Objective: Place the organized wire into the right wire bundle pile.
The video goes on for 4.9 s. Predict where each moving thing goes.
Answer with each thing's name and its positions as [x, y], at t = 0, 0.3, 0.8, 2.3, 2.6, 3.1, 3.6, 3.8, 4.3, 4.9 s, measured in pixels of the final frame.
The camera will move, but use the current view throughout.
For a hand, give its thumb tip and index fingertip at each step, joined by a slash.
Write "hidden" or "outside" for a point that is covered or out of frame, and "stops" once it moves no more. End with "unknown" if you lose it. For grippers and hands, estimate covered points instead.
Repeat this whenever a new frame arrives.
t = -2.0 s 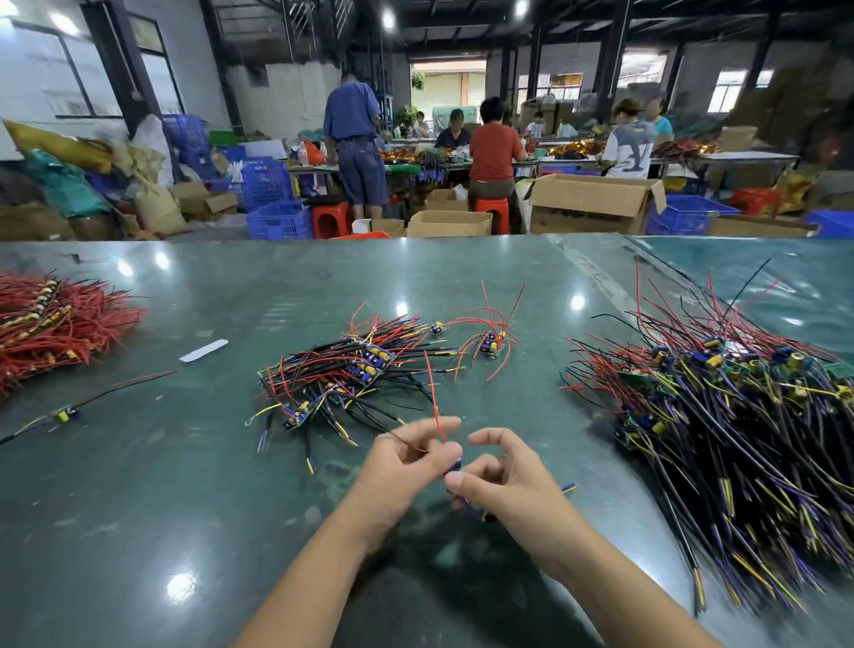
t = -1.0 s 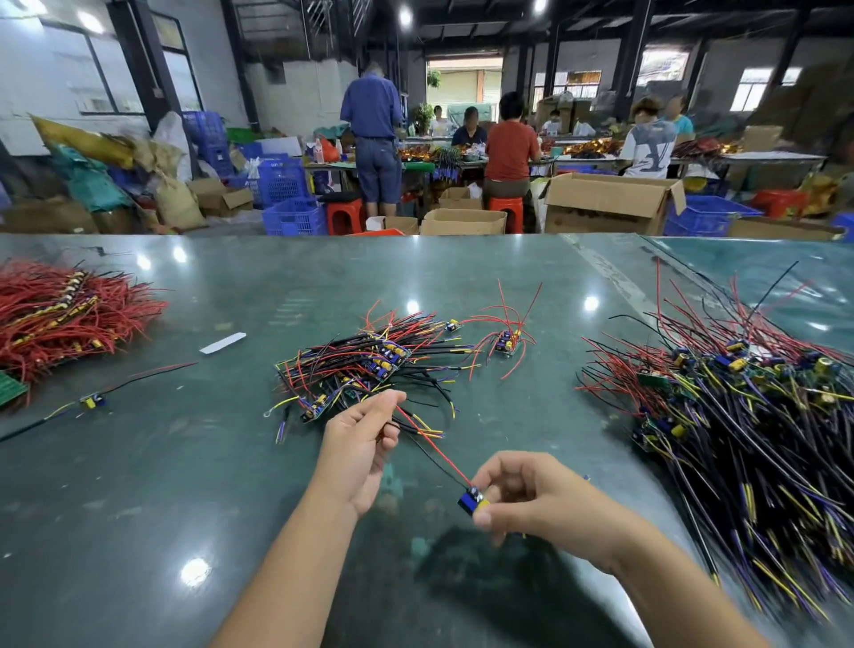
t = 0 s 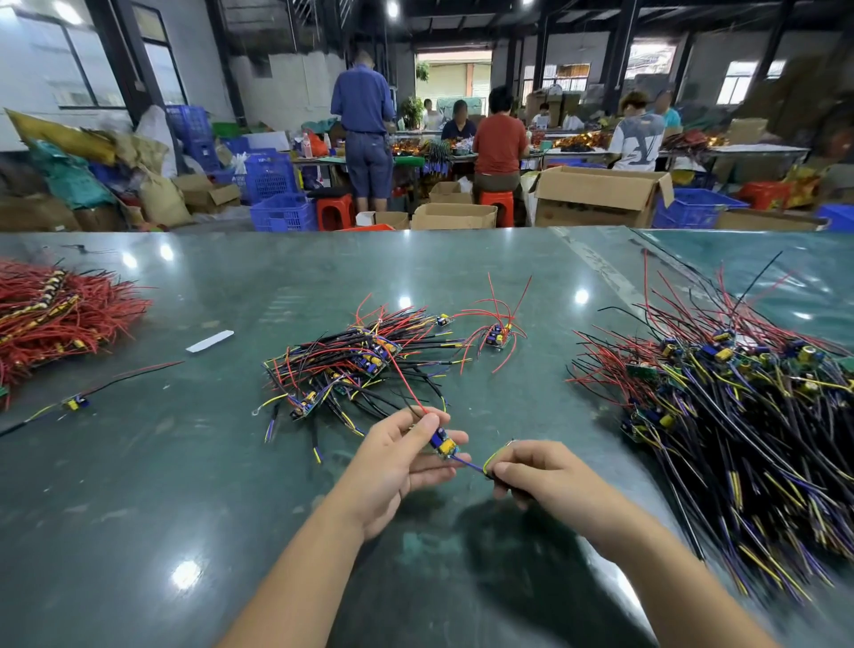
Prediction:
wire assembly with small blue and yellow circuit board: [444, 444] [441, 436] [452, 444] [439, 434] [428, 430] [421, 423] [436, 425] [425, 420] [437, 430] [448, 431]
left hand: [437, 417]/[447, 421] [455, 437]/[450, 424] [452, 431]/[452, 425] [467, 448]/[447, 424] [450, 440]/[434, 420] [443, 434]/[427, 417] [462, 441]/[439, 411] [446, 429]/[428, 408] [438, 413]/[438, 412] [411, 405]/[434, 409]
right hand: [494, 467]/[485, 484] [491, 457]/[478, 484] [489, 443]/[492, 482] [497, 453]/[492, 472] [502, 449]/[536, 469] [505, 443]/[552, 480] [565, 403]/[574, 457] [540, 401]/[546, 456] [496, 442]/[489, 444] [498, 451]/[495, 458]

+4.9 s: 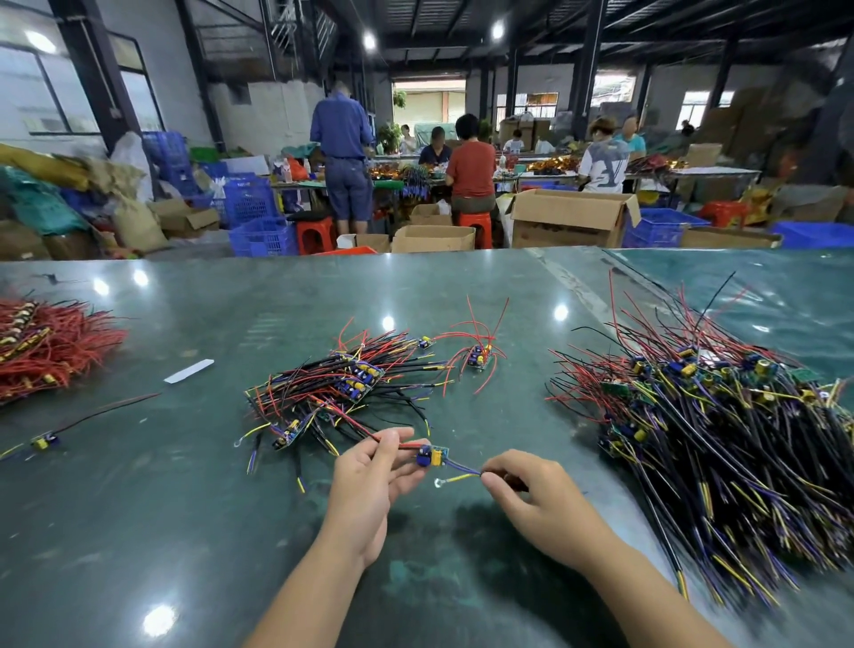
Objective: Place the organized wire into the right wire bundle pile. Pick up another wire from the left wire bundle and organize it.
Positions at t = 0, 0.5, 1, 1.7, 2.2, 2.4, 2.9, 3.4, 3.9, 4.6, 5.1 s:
wire assembly with small blue and yellow circuit board: [431, 456] [441, 457] [717, 302] hidden hidden hidden hidden hidden hidden hidden hidden
wire assembly with small blue and yellow circuit board: hidden hidden hidden hidden [351, 421] [423, 437] [438, 450] [456, 465] [455, 474] [502, 428] [508, 426]
wire assembly with small blue and yellow circuit board: hidden hidden hidden hidden [345, 438] [429, 454] [430, 464] [444, 465] [439, 480] [378, 430] [373, 475]
left hand: [394, 431]/[416, 434] [403, 436]/[424, 437] [398, 426]/[415, 423] [192, 455]/[160, 427] [309, 411]/[320, 405] [388, 424]/[398, 431] [423, 452]/[427, 452] [443, 465]/[449, 461] [440, 471]/[449, 467] [373, 417]/[378, 406] [346, 402]/[297, 400]
right hand: [480, 474]/[477, 480] [473, 465]/[494, 489] [735, 323]/[735, 350] [352, 423]/[355, 416] [403, 401]/[394, 394] [458, 406]/[450, 396] [472, 432]/[478, 397] [444, 477]/[448, 475] [454, 481]/[445, 477] [507, 437]/[500, 423] [513, 420]/[513, 415]

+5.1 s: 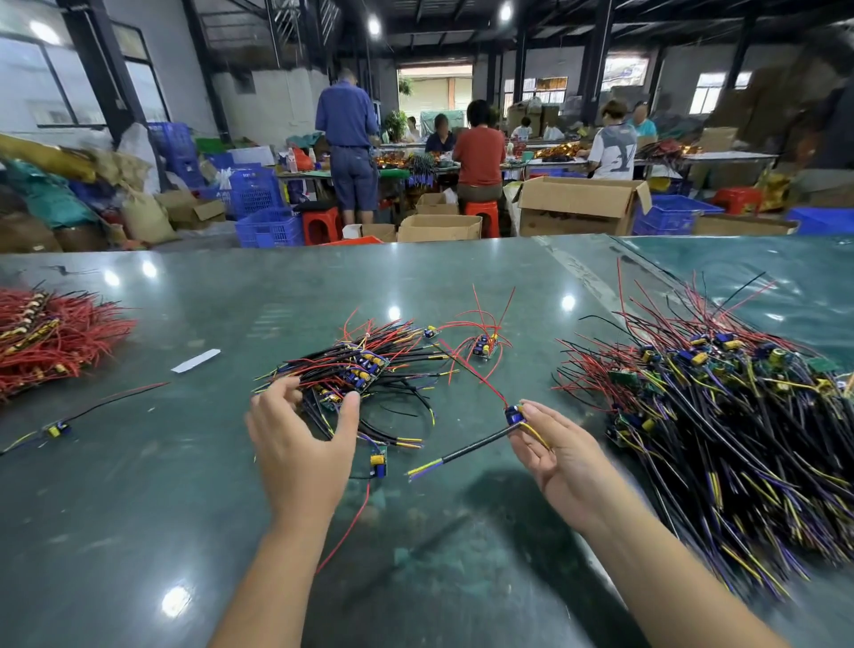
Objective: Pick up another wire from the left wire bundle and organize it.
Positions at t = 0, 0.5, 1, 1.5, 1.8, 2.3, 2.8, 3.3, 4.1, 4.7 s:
wire assembly with small blue and yellow circuit board: [514, 415] [462, 453] [441, 459] [432, 430] [441, 432] [425, 443] [445, 445] [462, 434] [448, 437] [481, 425]
left hand: [351, 392]/[302, 389] [456, 450]/[469, 446] [436, 440]/[453, 441] [411, 422]/[418, 415] [417, 427]/[420, 413] [407, 431]/[408, 411] [423, 437]/[423, 407] [427, 436]/[434, 408] [359, 404]/[397, 398] [323, 394]/[375, 397]
right hand: [519, 410]/[519, 405] [464, 443]/[463, 440] [443, 478]/[435, 451] [481, 436]/[483, 432] [471, 437]/[482, 446] [442, 475]/[453, 480] [453, 463]/[453, 450] [466, 442]/[473, 437] [457, 446]/[463, 438] [486, 432]/[494, 433]

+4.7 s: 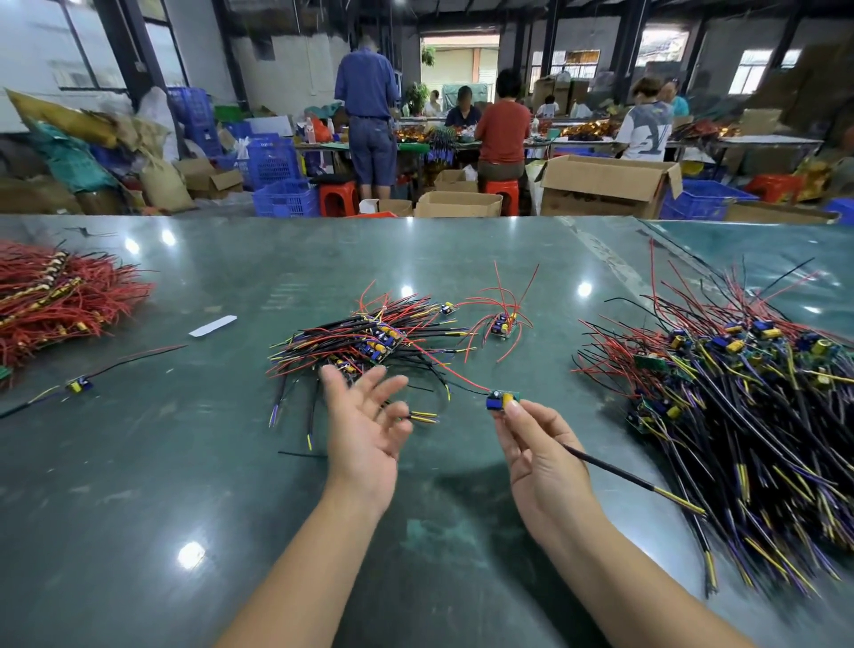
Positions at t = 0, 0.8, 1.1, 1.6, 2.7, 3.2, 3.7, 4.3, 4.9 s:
wire assembly with small blue and yellow circuit board: [500, 401] [448, 409] [454, 414] [453, 422] [446, 424] [429, 417] [429, 417] [432, 423] [439, 420]
left hand: [341, 361]/[393, 367] [429, 398]/[451, 393] [458, 416]/[455, 404] [458, 429]/[461, 412] [469, 431]/[465, 417] [453, 421]/[449, 410] [452, 414]/[458, 407] [456, 416]/[458, 416] [465, 420]/[463, 414]
right hand: [505, 409]/[514, 409] [477, 428]/[479, 428] [478, 432]/[482, 429] [470, 437]/[478, 439] [481, 430]/[493, 424] [493, 426]/[497, 417] [502, 403]/[499, 417] [481, 434]/[487, 432] [469, 427]/[479, 422]

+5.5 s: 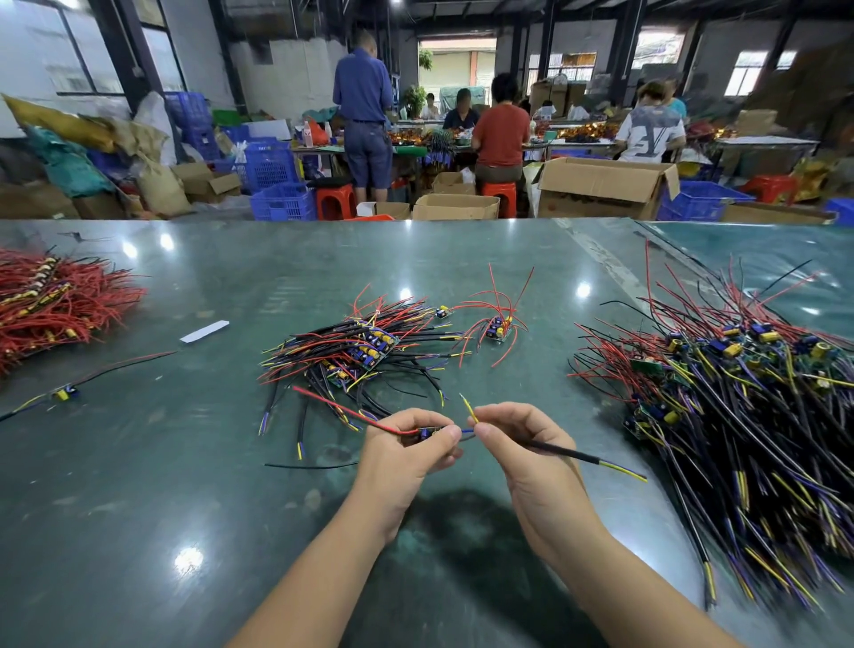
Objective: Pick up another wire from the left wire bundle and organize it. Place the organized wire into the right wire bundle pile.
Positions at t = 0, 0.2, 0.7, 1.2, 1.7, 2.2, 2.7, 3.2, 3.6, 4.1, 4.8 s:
wire assembly with small blue and yellow circuit board: [430, 433] [425, 431] [420, 436] [427, 442] [407, 427] [397, 410] [439, 413] hidden hidden hidden hidden
wire assembly with small blue and yellow circuit board: hidden hidden hidden hidden hidden hidden hidden [378, 444] [385, 449] [440, 446] [415, 407]
left hand: [458, 433]/[456, 431] [449, 431]/[446, 422] [447, 432]/[449, 430] [443, 424]/[445, 423] [414, 408]/[415, 408] [403, 400]/[406, 401] [431, 415]/[442, 393] [347, 380]/[344, 364] [385, 423]/[380, 410] [434, 417]/[446, 434] [411, 397]/[412, 389]
right hand: [474, 431]/[479, 419] [469, 435]/[478, 425] [463, 449]/[469, 435] [473, 439]/[477, 431] [563, 397]/[525, 404] [566, 390]/[598, 371] [474, 423]/[455, 405] [720, 358]/[736, 335] [382, 458]/[386, 414] [444, 441]/[426, 428] [477, 423]/[462, 428]

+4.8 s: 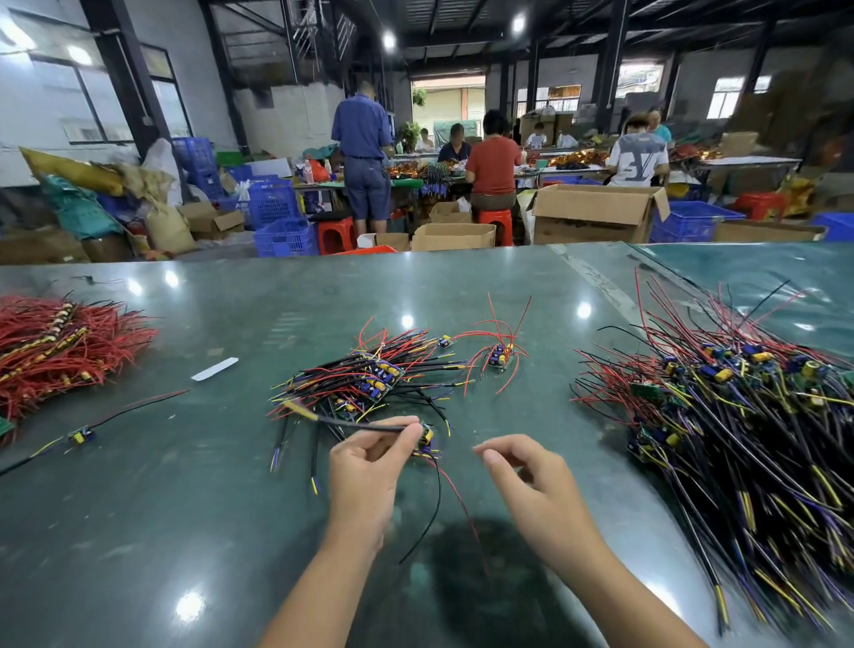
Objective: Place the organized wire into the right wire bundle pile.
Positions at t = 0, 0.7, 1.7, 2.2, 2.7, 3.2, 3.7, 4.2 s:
wire assembly with small blue and yellow circuit board: [424, 440] [528, 424] [456, 468] [468, 473] [461, 482] [455, 505] [483, 479] [447, 450]
left hand: [419, 429]/[420, 422] [436, 447]/[452, 428] [444, 441]/[471, 428] [450, 459]/[483, 463] [464, 445]/[494, 463] [382, 411]/[423, 418] [478, 456]/[488, 482] [439, 435]/[458, 435]
right hand: [484, 453]/[470, 458] [515, 424]/[509, 430] [457, 485]/[468, 485] [451, 481]/[471, 496] [443, 488]/[463, 511] [446, 517]/[472, 526] [457, 486]/[480, 496] [472, 481]/[473, 494]

